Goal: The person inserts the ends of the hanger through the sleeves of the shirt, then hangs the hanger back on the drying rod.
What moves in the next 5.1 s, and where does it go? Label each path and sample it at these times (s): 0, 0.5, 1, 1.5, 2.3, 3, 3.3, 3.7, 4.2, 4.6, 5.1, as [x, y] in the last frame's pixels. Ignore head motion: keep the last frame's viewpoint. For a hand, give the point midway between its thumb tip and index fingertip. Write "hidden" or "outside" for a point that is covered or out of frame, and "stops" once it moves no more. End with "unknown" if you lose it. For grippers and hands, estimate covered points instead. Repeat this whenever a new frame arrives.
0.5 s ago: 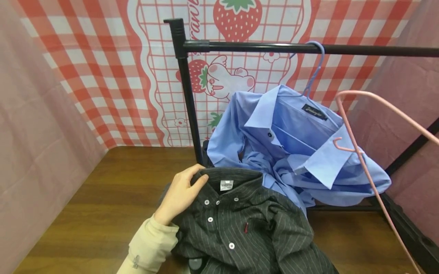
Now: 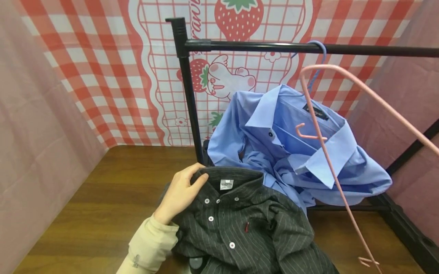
pink hanger: hidden [345, 129] [329, 114] [317, 110] [252, 114] [202, 142] [199, 149] [206, 162] [223, 165] [234, 165] [245, 169]
left hand: [213, 173] [213, 173] [214, 174] [215, 174] [214, 173] [211, 170] [206, 168] [197, 165] [181, 160] [177, 158] [166, 154]

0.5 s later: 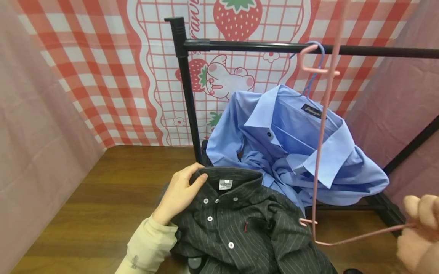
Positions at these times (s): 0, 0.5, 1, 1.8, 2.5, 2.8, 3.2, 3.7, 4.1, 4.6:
pink hanger: [343, 129] [327, 114] [315, 110] [251, 114] [200, 142] [198, 149] [205, 162] [222, 165] [233, 165] [244, 169]
left hand: [212, 173] [213, 174] [214, 174] [213, 173] [210, 170] [205, 167] [196, 165] [180, 160] [176, 158] [165, 154]
right hand: outside [427, 151] [396, 129] [310, 138] [268, 150] [259, 150] [251, 152] [252, 153] [254, 153] [267, 162]

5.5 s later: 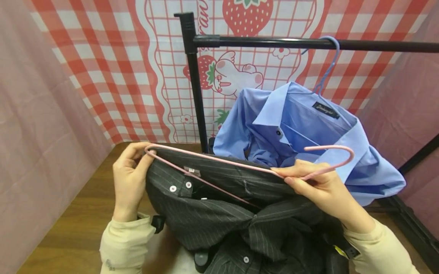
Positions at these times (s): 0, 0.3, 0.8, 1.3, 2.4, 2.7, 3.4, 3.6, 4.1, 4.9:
dark pinstriped shirt: [246, 228] [245, 229] [246, 229] [249, 229] [249, 236] [248, 238] [245, 242] [245, 242] [243, 240] [242, 237]
pink hanger: [264, 179] [264, 181] [266, 181] [271, 175] [256, 189] [252, 187] [243, 194] [241, 195] [228, 183] [212, 175]
left hand: [160, 147] [157, 147] [153, 147] [160, 149] [183, 161] [201, 167] [238, 187] [239, 189] [216, 170] [200, 163]
right hand: [283, 175] [284, 177] [287, 176] [291, 171] [267, 190] [260, 188] [244, 194] [242, 195] [264, 203] [293, 182]

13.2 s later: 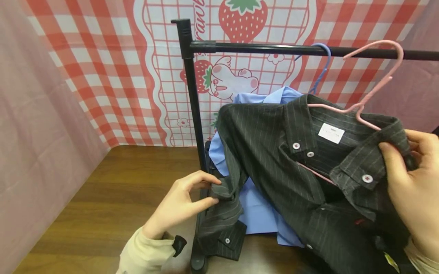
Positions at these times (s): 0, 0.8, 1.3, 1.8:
dark pinstriped shirt: hidden [301, 161] [286, 164] [272, 175]
pink hanger: hidden [328, 70] [294, 71] [269, 97]
left hand: [223, 191] [220, 175] [226, 179] [228, 181]

